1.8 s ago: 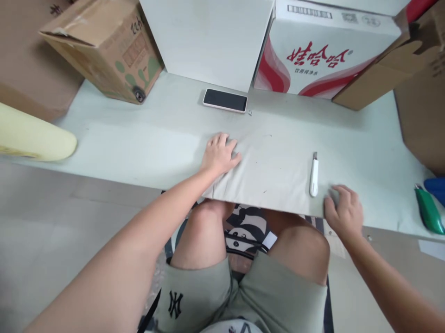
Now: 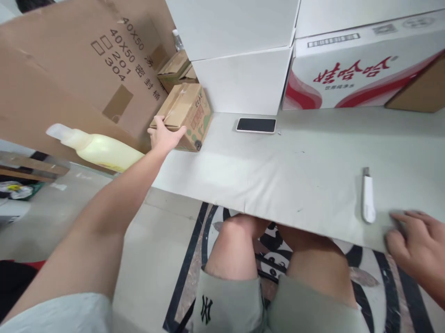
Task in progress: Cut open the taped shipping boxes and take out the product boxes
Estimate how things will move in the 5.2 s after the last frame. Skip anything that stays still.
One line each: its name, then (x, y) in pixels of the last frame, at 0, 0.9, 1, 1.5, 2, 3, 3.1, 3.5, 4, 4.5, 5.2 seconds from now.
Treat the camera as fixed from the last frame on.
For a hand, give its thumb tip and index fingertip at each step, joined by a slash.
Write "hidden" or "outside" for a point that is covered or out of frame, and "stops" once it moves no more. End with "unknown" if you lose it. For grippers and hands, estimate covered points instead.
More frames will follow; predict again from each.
taped brown shipping box with green print: (182, 116) (309, 166) (304, 163) (332, 185) (335, 186) (321, 191) stops
white utility knife: (368, 196) (368, 196) (368, 196) (368, 196) (423, 171) (352, 181) (344, 183) (345, 186) (362, 186) (354, 178) (358, 185)
left hand: (186, 130)/(166, 120) (301, 131)/(300, 107) (295, 127)/(300, 110) (319, 147)/(317, 139) (299, 147)/(314, 141) (304, 146)/(317, 143) stops
right hand: (395, 227)/(390, 212) (402, 225)/(394, 214) (401, 225)/(394, 215) (380, 214)/(386, 201) (422, 199)/(405, 176) (343, 187)/(343, 176) (335, 188)/(340, 179) (331, 189)/(336, 179) (337, 189)/(340, 177) (337, 182)/(337, 168) (339, 190)/(344, 182)

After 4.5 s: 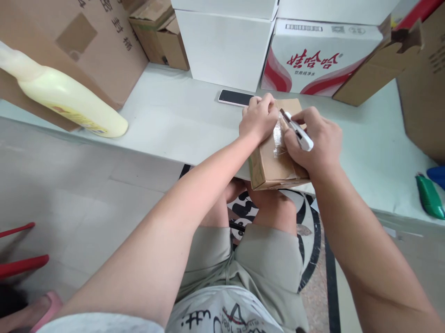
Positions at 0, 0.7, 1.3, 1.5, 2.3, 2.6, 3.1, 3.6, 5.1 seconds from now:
white utility knife: (298, 131) (299, 134) (313, 137) (316, 131) (307, 128) (305, 129) (302, 129) (310, 135) (304, 186)
left hand: (269, 109)/(278, 107) (270, 109)/(277, 108) (276, 111)/(277, 107) (281, 117)/(278, 105) (278, 113)/(281, 107) (268, 110)/(280, 107) (268, 112)/(280, 108) (270, 110)/(280, 108) (272, 107)/(278, 108)
right hand: (287, 131)/(289, 124) (287, 136)/(291, 131) (300, 137)/(305, 134) (303, 133)/(304, 125) (296, 127)/(292, 119) (294, 127)/(289, 120) (291, 130)/(285, 123) (297, 134)/(290, 128) (296, 182)/(295, 164)

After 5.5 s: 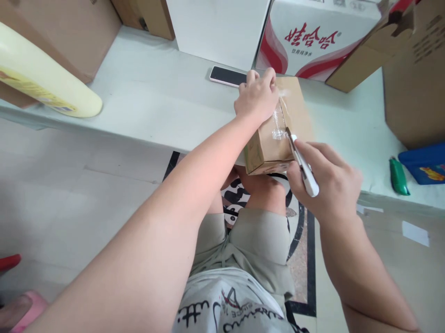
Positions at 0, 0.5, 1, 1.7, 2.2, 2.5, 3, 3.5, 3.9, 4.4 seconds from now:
taped brown shipping box with green print: (277, 127) (282, 126) (282, 125) (283, 126) (283, 126) (283, 125) (287, 124) (290, 114) (272, 116) (293, 120)
white utility knife: (302, 164) (300, 178) (296, 170) (298, 172) (298, 177) (307, 184) (323, 156) (320, 146) (323, 145) hidden
left hand: (270, 86)/(275, 88) (271, 86)/(279, 88) (271, 87)/(283, 81) (270, 88)/(278, 89) (271, 87)/(279, 89) (269, 86)/(277, 86) (276, 89)/(280, 83) (261, 140)/(263, 101) (232, 127)/(235, 101) (261, 156)/(258, 153)
right hand: (294, 162)/(292, 143) (293, 176)/(292, 154) (290, 170)/(289, 149) (290, 170)/(289, 145) (291, 175)/(290, 151) (297, 184)/(300, 159) (308, 158)/(315, 149) (302, 150)/(309, 144) (305, 153)/(316, 140) (322, 128)/(344, 138)

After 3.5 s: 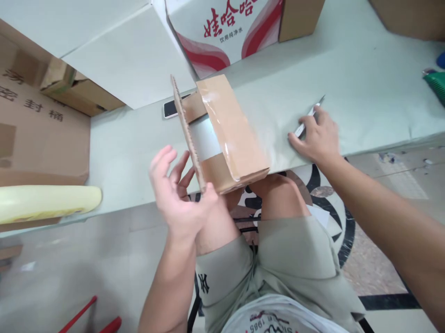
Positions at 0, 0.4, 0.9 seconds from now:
taped brown shipping box with green print: (222, 137) (208, 148) (229, 143)
white utility knife: (308, 118) (303, 127) hidden
left hand: (209, 181)/(179, 150) (172, 187)/(154, 165) (212, 205)/(210, 200)
right hand: (289, 135)/(295, 122) (286, 146)/(292, 123) (275, 125)/(309, 124)

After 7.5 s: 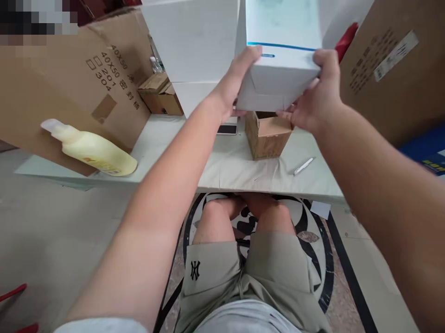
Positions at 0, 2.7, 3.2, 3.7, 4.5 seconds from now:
taped brown shipping box with green print: (268, 135) hidden (334, 99) (314, 111) (314, 111)
white and light blue product box: (280, 57) (299, 95) hidden hidden hidden
left hand: (254, 64)/(257, 78) (227, 166)/(226, 158) (227, 167)/(224, 159) (226, 167)/(225, 159) (183, 120)/(183, 116)

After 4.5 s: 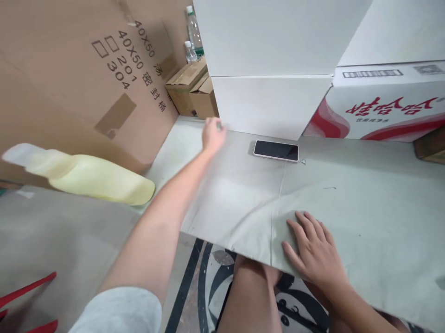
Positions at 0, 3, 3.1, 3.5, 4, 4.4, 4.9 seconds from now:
plain brown taped shipping box: (204, 97) (313, 212) (313, 210) (335, 216) (398, 242) (395, 242) (400, 245)
left hand: (221, 130)/(222, 124) (300, 194)/(295, 184) (285, 207)/(280, 188) (300, 217)/(301, 189) (337, 243)/(338, 217) stops
right hand: (286, 239)/(289, 222) outside unknown

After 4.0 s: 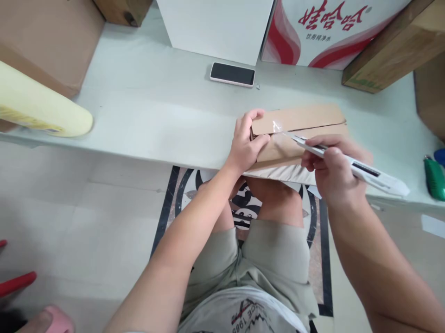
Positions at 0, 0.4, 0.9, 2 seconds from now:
white utility knife: (351, 166) (323, 172) (319, 172) (357, 161)
right hand: (323, 147)/(302, 147) (295, 163)/(301, 158) (291, 162)/(288, 159) (345, 141)/(322, 147)

